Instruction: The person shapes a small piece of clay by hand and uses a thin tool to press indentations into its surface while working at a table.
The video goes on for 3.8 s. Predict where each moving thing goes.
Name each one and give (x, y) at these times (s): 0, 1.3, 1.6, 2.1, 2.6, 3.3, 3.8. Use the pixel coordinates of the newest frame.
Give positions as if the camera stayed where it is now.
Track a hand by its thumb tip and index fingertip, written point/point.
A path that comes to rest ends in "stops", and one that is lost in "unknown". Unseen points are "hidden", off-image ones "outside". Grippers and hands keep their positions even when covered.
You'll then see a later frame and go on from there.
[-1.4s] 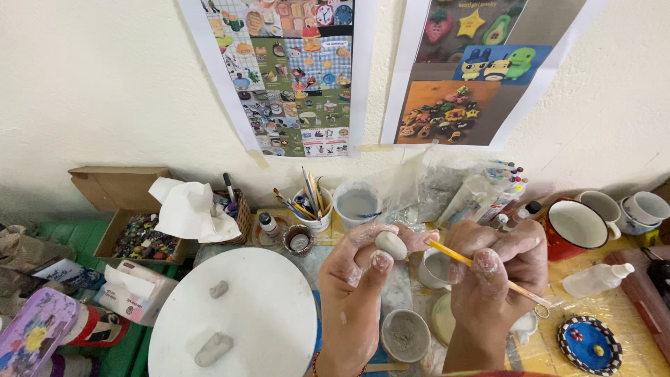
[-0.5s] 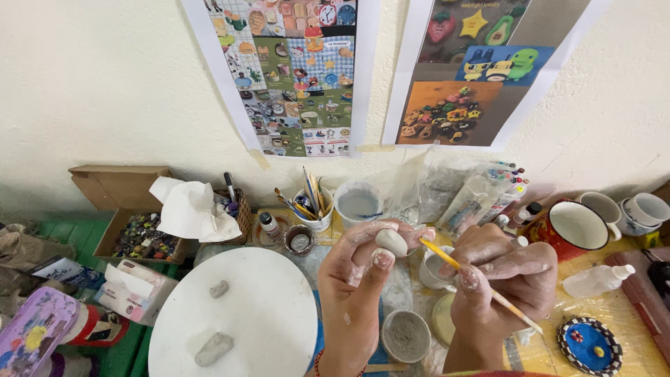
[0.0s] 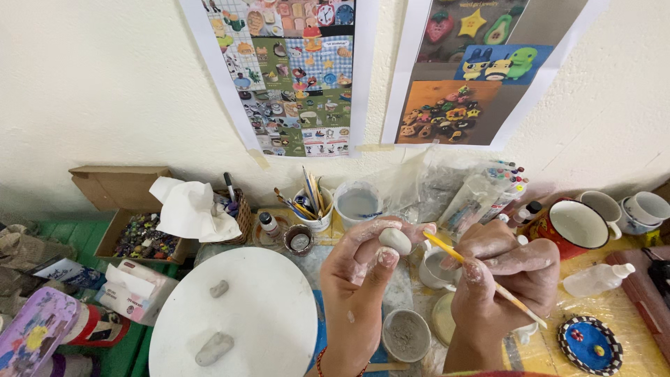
small rounded gray clay piece: (395, 242) (412, 251) (413, 252) (410, 249) (409, 254) (415, 254) (417, 254)
thin yellow-handled tool: (484, 280) (497, 291) (491, 285) stops
left hand: (397, 250)/(401, 231) (408, 266)/(416, 242) (410, 266)/(416, 244) (406, 262)/(411, 237) (408, 269)/(414, 252) (412, 268)/(421, 247) (414, 270)/(420, 247)
right hand: (474, 257)/(501, 263) (498, 281)/(504, 278) (487, 276)/(496, 276) (495, 273)/(504, 273) stops

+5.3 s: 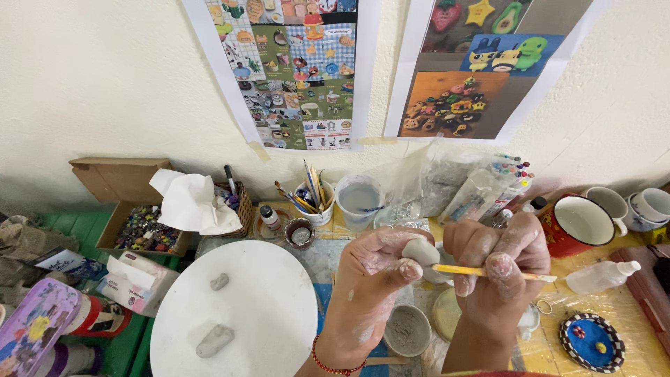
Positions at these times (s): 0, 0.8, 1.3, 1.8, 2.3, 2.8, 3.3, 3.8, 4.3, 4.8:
small rounded gray clay piece: (421, 252) (416, 253) (425, 254) (377, 233) (395, 256) (410, 222) (424, 247) stops
thin yellow-handled tool: (492, 273) (503, 276) (509, 278) (454, 262) (403, 301) (476, 253) (521, 286) (525, 291) (520, 291) (526, 285)
left hand: (417, 268)/(423, 242) (406, 265)/(423, 243) (417, 264)/(429, 248) (379, 248)/(369, 220) (399, 265)/(392, 254) (402, 238)/(404, 208) (420, 264)/(432, 228) (422, 272)/(426, 234) (422, 272)/(415, 236) (427, 275)/(422, 241)
right hand: (499, 259)/(499, 266) (505, 266)/(510, 264) (514, 271)/(518, 267) (436, 262)/(439, 254) (385, 307)/(392, 289) (478, 248)/(477, 244) (540, 287)/(535, 276) (526, 275)/(537, 276) (525, 276)/(537, 275) (529, 267)/(544, 271)

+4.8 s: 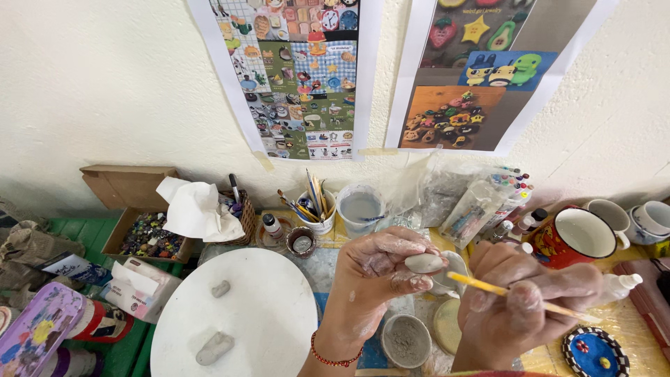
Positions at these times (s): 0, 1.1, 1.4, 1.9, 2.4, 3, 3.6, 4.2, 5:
small rounded gray clay piece: (424, 263) (419, 263) (422, 252) (421, 252) (419, 249) (424, 252) (419, 254) (415, 252) (423, 258)
thin yellow-handled tool: (520, 297) (518, 279) (527, 306) (519, 320) (491, 328) (509, 329) (493, 324) (488, 337) (490, 241)
left hand: (425, 287)/(420, 252) (421, 283)/(422, 247) (420, 273)/(417, 237) (418, 274)/(415, 238) (411, 261)/(411, 233) (416, 263)/(421, 237) (404, 260)/(421, 241) (401, 257)/(418, 237) (429, 282)/(398, 219)
right hand: (523, 280)/(538, 284) (523, 260)/(528, 274) (501, 327)/(479, 308) (471, 350)/(476, 311) (452, 312)/(468, 318) (464, 334)/(468, 307) (443, 306)/(465, 311) (446, 370)/(456, 323) (440, 260)/(478, 261)

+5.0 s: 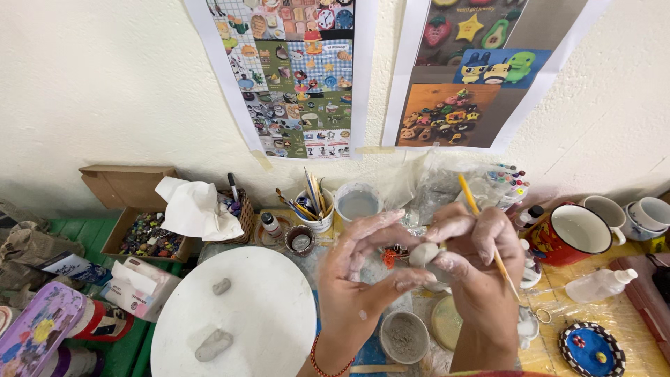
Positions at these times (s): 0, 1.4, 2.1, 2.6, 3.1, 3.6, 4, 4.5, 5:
small rounded gray clay piece: (423, 254) (405, 278) (398, 280) (395, 277) (399, 270) (401, 271) (399, 270) (391, 270) (386, 254)
thin yellow-handled tool: (489, 238) (443, 253) (444, 257) (442, 257) (443, 251) (445, 254) (445, 255) (446, 255) (473, 269)
left hand: (428, 279)/(397, 216) (410, 304)/(414, 261) (398, 311)/(410, 269) (391, 304)/(407, 266) (400, 293)/(409, 254) (408, 294)/(409, 254) (408, 297)/(409, 256) (394, 296)/(402, 259) (399, 281)/(397, 236)
right hand: (440, 256)/(477, 258) (422, 283)/(442, 268) (411, 290)/(439, 274) (411, 278)/(438, 272) (412, 276)/(437, 263) (414, 272)/(431, 261) (415, 271)/(437, 262) (436, 260)/(432, 262) (538, 250)/(482, 278)

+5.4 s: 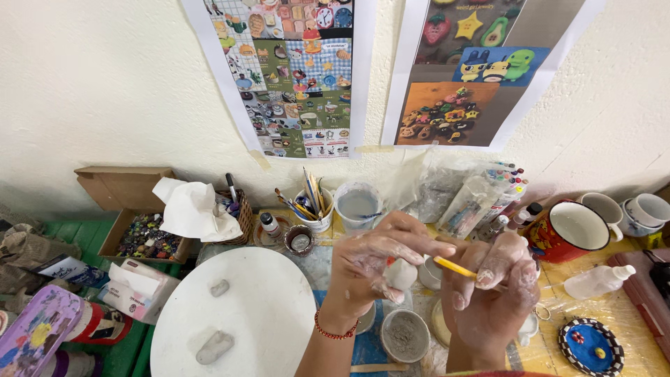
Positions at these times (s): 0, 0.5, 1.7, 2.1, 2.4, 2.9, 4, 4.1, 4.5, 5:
small rounded gray clay piece: (400, 274) (396, 282) (390, 284) (372, 276) (380, 278) (383, 277) (430, 264) (437, 264) (422, 240) (423, 225)
thin yellow-handled tool: (479, 278) (497, 273) (488, 276) (505, 288) (458, 303) (467, 299) (532, 285) (536, 289) (509, 287) (491, 272)
left hand: (400, 305)/(415, 266) (396, 309)/(413, 271) (378, 299)/(404, 273) (357, 294)/(386, 271) (375, 309)/(393, 267) (379, 302)/(400, 267) (421, 282)/(403, 247) (423, 284)/(404, 244) (412, 255)/(387, 220) (418, 247)/(396, 202)
right hand: (537, 268)/(488, 286) (540, 264)/(500, 273) (484, 274)/(495, 266) (523, 287)/(509, 285) (483, 301)/(465, 295) (491, 304)/(474, 289) (440, 271)/(497, 294) (442, 270)/(499, 299) (420, 258)/(477, 288) (417, 237)/(460, 273)

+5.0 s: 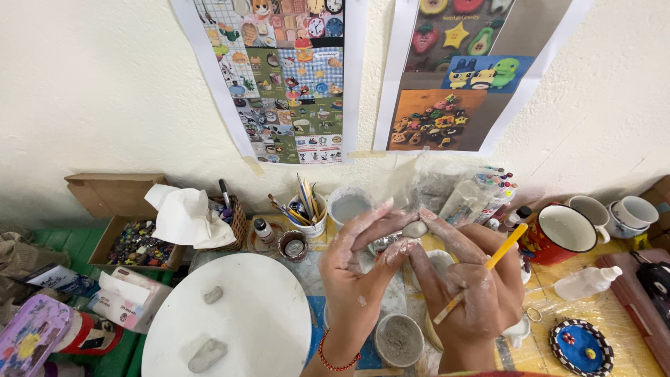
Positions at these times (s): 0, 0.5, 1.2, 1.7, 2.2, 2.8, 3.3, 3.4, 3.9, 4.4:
small rounded gray clay piece: (415, 228) (423, 224) (411, 227) (427, 238) (427, 241) (425, 249) (423, 266) stops
thin yellow-handled tool: (481, 273) (487, 269) (515, 266) (508, 269) (503, 272) (540, 288) (512, 285) (509, 288) (504, 287) (525, 276)
left hand: (410, 250)/(388, 206) (405, 243)/(379, 199) (403, 236)/(414, 208) (414, 249)/(424, 227) (409, 242)/(423, 225) (408, 256)/(425, 226) (412, 281)/(424, 247) stops
right hand: (409, 240)/(451, 275) (412, 237)/(452, 270) (427, 249)/(486, 262) (426, 247)/(477, 266) (416, 252)/(470, 270) (581, 297)/(553, 265) (534, 291)/(522, 277) (531, 290)/(528, 273) (527, 289)/(528, 278) (542, 273)/(538, 272)

